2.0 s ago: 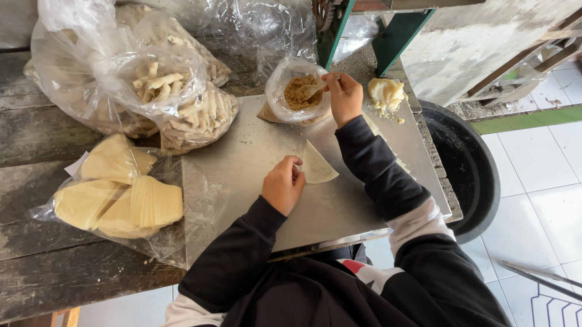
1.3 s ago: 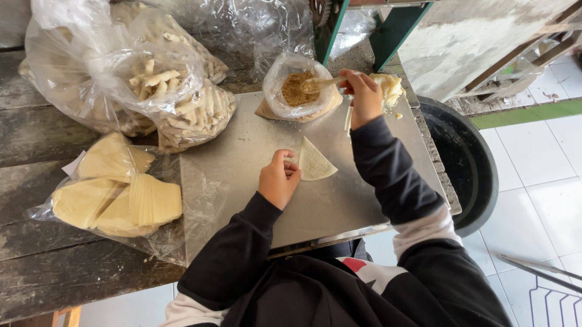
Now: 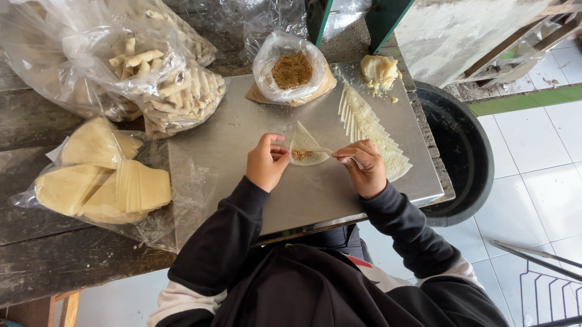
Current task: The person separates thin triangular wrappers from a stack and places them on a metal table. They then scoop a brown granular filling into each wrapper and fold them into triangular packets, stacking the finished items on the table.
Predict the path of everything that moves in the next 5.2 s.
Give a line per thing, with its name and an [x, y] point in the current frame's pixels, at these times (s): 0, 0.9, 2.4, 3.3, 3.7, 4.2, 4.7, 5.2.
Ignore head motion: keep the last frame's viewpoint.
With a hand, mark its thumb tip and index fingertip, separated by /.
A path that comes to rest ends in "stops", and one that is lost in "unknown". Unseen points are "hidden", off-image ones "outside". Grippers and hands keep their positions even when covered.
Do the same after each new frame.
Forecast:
small plastic spoon: [318, 153] [294, 75] stops
thin triangular pastry wrapper: [306, 148] [308, 147] [302, 144] stops
left hand: [288, 154]/[281, 139] [298, 154]/[293, 141] [299, 159]/[298, 156] [301, 153]/[297, 154] [304, 149]/[300, 148] [303, 149]/[294, 148] [302, 145]/[297, 143] [303, 146]/[298, 143]
right hand: [340, 156]/[338, 154] [325, 142]/[333, 130] [309, 158]/[312, 148] [305, 152]/[304, 148] [306, 151]/[312, 145] [306, 151]/[314, 146] [307, 147]/[313, 142] [306, 149]/[311, 142]

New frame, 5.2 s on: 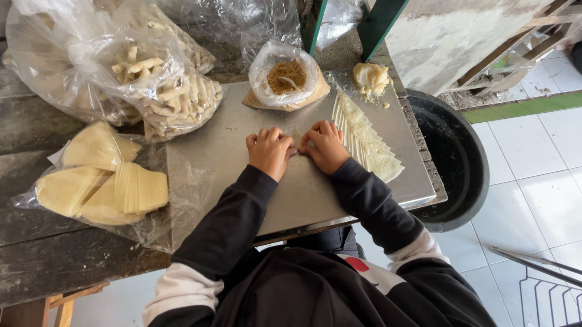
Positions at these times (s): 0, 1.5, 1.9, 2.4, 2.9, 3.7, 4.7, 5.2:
small plastic spoon: [287, 82] [287, 82] [287, 82] [287, 82] [287, 82] [282, 76] [301, 71] [315, 144]
thin triangular pastry wrapper: [296, 143] [282, 124] [209, 126] [215, 136] stops
thin triangular pastry wrapper: hidden hidden [383, 170] [388, 149] [360, 111] [304, 145] [298, 147] [299, 149]
left hand: [297, 148]/[292, 145] [282, 124]/[277, 124] [215, 129]/[205, 128] [378, 185]/[380, 164] [340, 160]/[340, 149] [294, 147]/[287, 144] [285, 149]/[280, 142] [282, 153]/[280, 146]
right hand: [300, 151]/[305, 145] [348, 150]/[343, 128] [378, 186]/[381, 175] [399, 135]/[399, 134] [359, 97]/[359, 95] [287, 72]/[285, 66] [325, 54]/[314, 56] [341, 135]/[331, 136]

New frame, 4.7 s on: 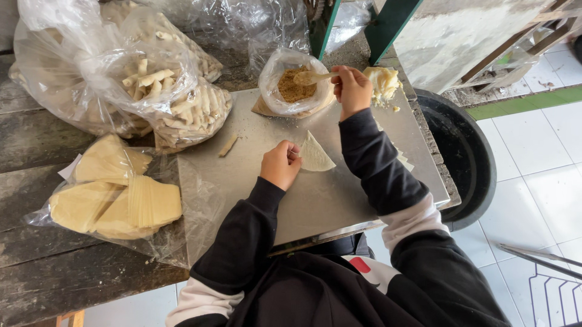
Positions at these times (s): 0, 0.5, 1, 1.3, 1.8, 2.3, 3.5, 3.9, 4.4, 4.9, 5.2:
small plastic spoon: [315, 77] [329, 151] [323, 167] [330, 166] [341, 141] [294, 84] stops
left hand: [302, 158]/[296, 151] [299, 162]/[297, 155] [299, 161]/[296, 154] [299, 162]/[296, 155] [300, 160]/[298, 153] [309, 161]/[302, 151] [308, 166]/[310, 164] [311, 158]/[307, 154] [312, 159]/[310, 160] [312, 160]/[310, 158] [308, 151]/[305, 151]
right hand: [343, 62]/[332, 64] [358, 142]/[348, 143] [346, 174]/[338, 169] [355, 181]/[345, 176] [361, 150]/[357, 148] [335, 148]/[325, 131] [316, 173]/[316, 163] [314, 160]/[320, 157] [319, 161]/[322, 160] [318, 162]/[322, 154] [318, 151]/[321, 148]

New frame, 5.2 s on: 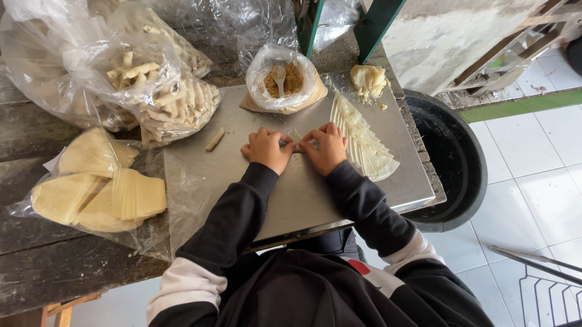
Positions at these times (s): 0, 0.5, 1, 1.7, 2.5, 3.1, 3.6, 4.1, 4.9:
small plastic spoon: [280, 79] [280, 79] [280, 79] [280, 79] [280, 79] [280, 79] [278, 73] [285, 75] [297, 78]
thin triangular pastry wrapper: [296, 142] [297, 144] [291, 140] [212, 122] [207, 127] stops
thin triangular pastry wrapper: hidden hidden hidden [387, 163] [381, 157] [305, 151] [303, 149] stops
left hand: [293, 145]/[289, 145] [295, 151]/[293, 150] [286, 132]/[278, 116] [215, 124]/[206, 118] [368, 170]/[369, 160] [296, 145]/[285, 139] [290, 152]/[283, 138] [286, 152]/[280, 139] [285, 154]/[281, 137]
right hand: [302, 146]/[306, 142] [301, 152]/[305, 148] [290, 129]/[302, 122] [378, 164]/[384, 156] [391, 154]/[389, 150] [304, 136]/[303, 133] [271, 83]/[284, 70] [280, 52]/[281, 52] [304, 65]/[303, 68]

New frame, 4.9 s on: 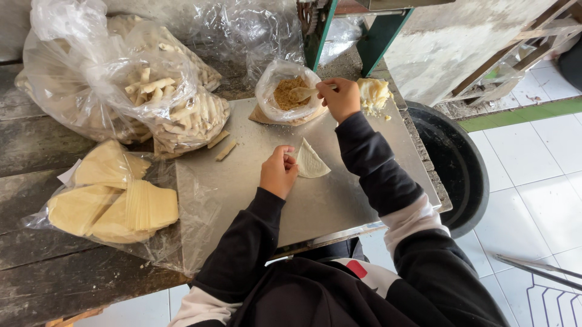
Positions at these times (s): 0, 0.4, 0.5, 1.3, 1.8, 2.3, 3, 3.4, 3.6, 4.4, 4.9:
small plastic spoon: [306, 93] [300, 93] [303, 91] [315, 168] [331, 151] [289, 94] stops
left hand: [296, 166]/[292, 149] [296, 166]/[291, 149] [296, 167]/[290, 150] [296, 168]/[290, 152] [298, 164]/[292, 152] [304, 165]/[302, 153] [305, 167]/[308, 156] [307, 171]/[305, 169] [307, 166]/[303, 164] [311, 162]/[303, 160] [308, 158]/[303, 157]
right hand: [315, 81]/[314, 83] [310, 78]/[308, 82] [319, 79]/[315, 81] [334, 175]/[331, 169] [346, 157]/[347, 155] [327, 152]/[334, 140] [314, 170]/[313, 166] [314, 180]/[314, 169] [311, 168]/[315, 164] [314, 160]/[319, 157] [315, 158]/[319, 153]

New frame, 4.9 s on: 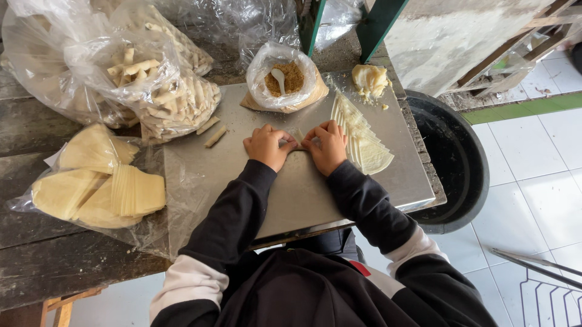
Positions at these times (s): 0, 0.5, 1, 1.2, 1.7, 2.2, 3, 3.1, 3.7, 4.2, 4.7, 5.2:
small plastic spoon: [280, 80] [280, 80] [280, 80] [280, 80] [280, 80] [280, 80] [286, 75] [287, 74] [291, 70] [296, 80] [304, 84] [296, 83]
thin triangular pastry wrapper: [298, 143] [299, 150] [299, 137] [266, 116] [217, 139] stops
thin triangular pastry wrapper: hidden hidden hidden hidden [370, 149] [354, 114] [302, 149] [302, 148] [301, 149] [301, 149] [301, 153] [298, 153]
left hand: [297, 145]/[291, 144] [295, 152]/[289, 146] [304, 134]/[294, 127] [266, 117]/[258, 119] [353, 171]/[357, 159] [338, 158]/[335, 147] [292, 146]/[289, 143] [292, 146]/[287, 140] [286, 119]/[288, 115] [293, 155]/[281, 149] [289, 156]/[284, 147] [285, 156]/[280, 146]
right hand: [304, 145]/[308, 141] [305, 149]/[308, 145] [323, 110]/[331, 110] [356, 141]/[362, 138] [374, 156]/[374, 155] [355, 104]/[355, 100] [270, 77]/[266, 77] [270, 75]/[267, 72] [270, 69]/[283, 64] [298, 71]/[302, 74] [300, 82]/[298, 80] [306, 78]/[299, 76]

